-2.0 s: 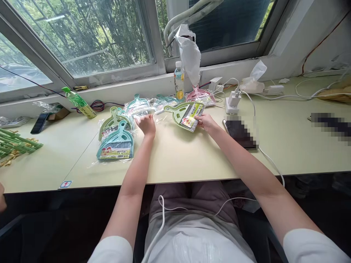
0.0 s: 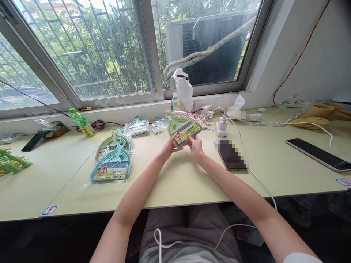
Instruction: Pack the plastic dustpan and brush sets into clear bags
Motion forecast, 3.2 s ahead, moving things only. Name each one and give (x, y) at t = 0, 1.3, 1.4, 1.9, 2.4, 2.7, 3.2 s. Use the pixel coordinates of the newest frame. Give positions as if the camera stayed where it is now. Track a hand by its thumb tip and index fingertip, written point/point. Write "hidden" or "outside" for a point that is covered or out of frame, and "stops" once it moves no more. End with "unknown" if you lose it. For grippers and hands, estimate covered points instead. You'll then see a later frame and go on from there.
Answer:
green dustpan and brush set: (184, 129) (183, 131) (181, 134) (169, 133) (176, 136) (178, 139) (178, 133)
clear plastic bag: (180, 123) (183, 133) (181, 135) (169, 134) (176, 137) (178, 140) (178, 134)
left hand: (177, 134)/(182, 136) (181, 141)/(180, 138) (178, 142)/(177, 139) (165, 142)/(166, 138) (171, 146)/(174, 141) (172, 142)/(174, 141) (172, 139)/(159, 130)

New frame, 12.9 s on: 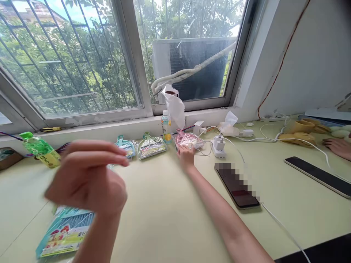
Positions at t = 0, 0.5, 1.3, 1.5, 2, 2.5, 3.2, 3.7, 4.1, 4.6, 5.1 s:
pink dustpan: (188, 141) (177, 166) (162, 163) (165, 163) (163, 162) (165, 167) (175, 162) (178, 160) (170, 164) (164, 168) (173, 170)
pink brush with white bristles: (188, 140) (174, 164) (160, 161) (162, 161) (161, 161) (163, 166) (173, 161) (174, 158) (167, 163) (163, 167) (176, 166)
colorful paper label card: (193, 145) (184, 171) (170, 171) (173, 170) (171, 171) (176, 173) (186, 166) (187, 165) (184, 166) (228, 153) (228, 153)
clear plastic bag: (190, 142) (177, 164) (162, 161) (164, 160) (162, 158) (157, 155) (136, 150) (90, 180) (92, 183) stops
right hand: (180, 151)/(176, 147) (168, 178)/(163, 175) (174, 168)/(175, 168) (175, 166)/(179, 166) (172, 170)/(176, 167) (173, 173)/(175, 166) (184, 164)/(185, 159) (185, 161)/(186, 158) (179, 163)/(179, 164) (203, 149)/(199, 145) (174, 168)/(176, 164)

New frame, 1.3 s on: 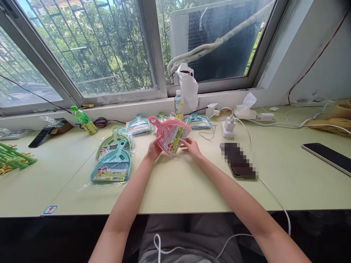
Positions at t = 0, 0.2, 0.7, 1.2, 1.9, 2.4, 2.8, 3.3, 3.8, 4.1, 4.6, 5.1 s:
pink dustpan: (171, 135) (173, 135) (172, 134) (173, 138) (182, 135) (185, 134) (177, 136) (172, 139) (179, 140) (177, 151) (168, 145) (171, 149)
pink brush with white bristles: (169, 133) (171, 133) (170, 133) (171, 137) (180, 133) (182, 132) (175, 135) (171, 138) (182, 137) (183, 142) (201, 134) (199, 149)
colorful paper label card: (176, 140) (179, 139) (177, 140) (181, 142) (190, 137) (192, 137) (189, 137) (232, 129) stops
clear plastic bag: (172, 136) (173, 136) (172, 133) (167, 131) (150, 124) (117, 141) (118, 144) stops
left hand: (161, 136)/(164, 135) (157, 133)/(167, 133) (155, 135)/(161, 133) (150, 133)/(155, 132) (141, 130)/(140, 132) (120, 129)/(102, 127) (170, 135)/(171, 136) (165, 136)/(167, 136) (180, 141)/(179, 141) (177, 139)/(181, 140) (157, 139)/(156, 145) (159, 143)/(159, 145)
right hand: (181, 140)/(182, 140) (182, 139)/(186, 139) (179, 140)/(183, 139) (179, 142)/(181, 138) (190, 136)/(192, 133) (191, 135)/(193, 133) (185, 136)/(185, 137) (209, 125)/(206, 123) (180, 138)/(183, 136) (181, 138)/(185, 138) (199, 125)/(202, 128) (195, 144)/(198, 143)

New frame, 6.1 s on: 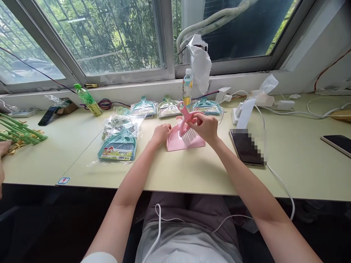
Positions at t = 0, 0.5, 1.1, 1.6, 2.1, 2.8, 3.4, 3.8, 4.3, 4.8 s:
pink dustpan: (182, 138) (178, 138) (179, 134) (176, 134) (200, 141) (199, 140) (199, 138) (201, 137) stops
pink brush with white bristles: (187, 126) (186, 133) (193, 119) (192, 129) (199, 139) (197, 139) (198, 137) stops
left hand: (173, 129)/(171, 131) (172, 128)/(170, 130) (166, 127)/(165, 129) (167, 127)/(166, 131) (189, 134)/(186, 137) (178, 132)/(182, 131) (178, 134)/(183, 131) (180, 133)/(186, 132) (179, 133)/(187, 132) (179, 131)/(187, 127)
right hand: (188, 121)/(192, 121) (186, 124)/(192, 125) (194, 117)/(198, 120) (190, 122)/(195, 124) (194, 132)/(196, 131) (189, 135)/(190, 135) (190, 135)/(191, 135) (191, 133)/(191, 132) stops

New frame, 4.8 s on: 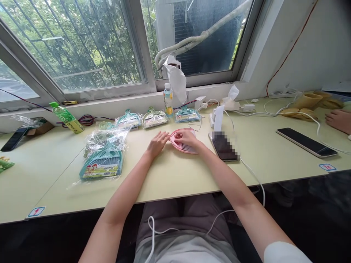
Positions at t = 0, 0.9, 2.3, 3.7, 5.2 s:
pink dustpan: (184, 141) (168, 133) stops
pink brush with white bristles: (183, 141) (167, 131) stops
colorful paper label card: (218, 118) (214, 117) (194, 133) (203, 106) (173, 135)
left hand: (165, 140)/(171, 136) (165, 133)/(163, 128) stops
right hand: (175, 140)/(176, 139) (218, 119)/(222, 113) (192, 137)/(193, 132) (206, 111)/(211, 103) (174, 132)/(176, 130)

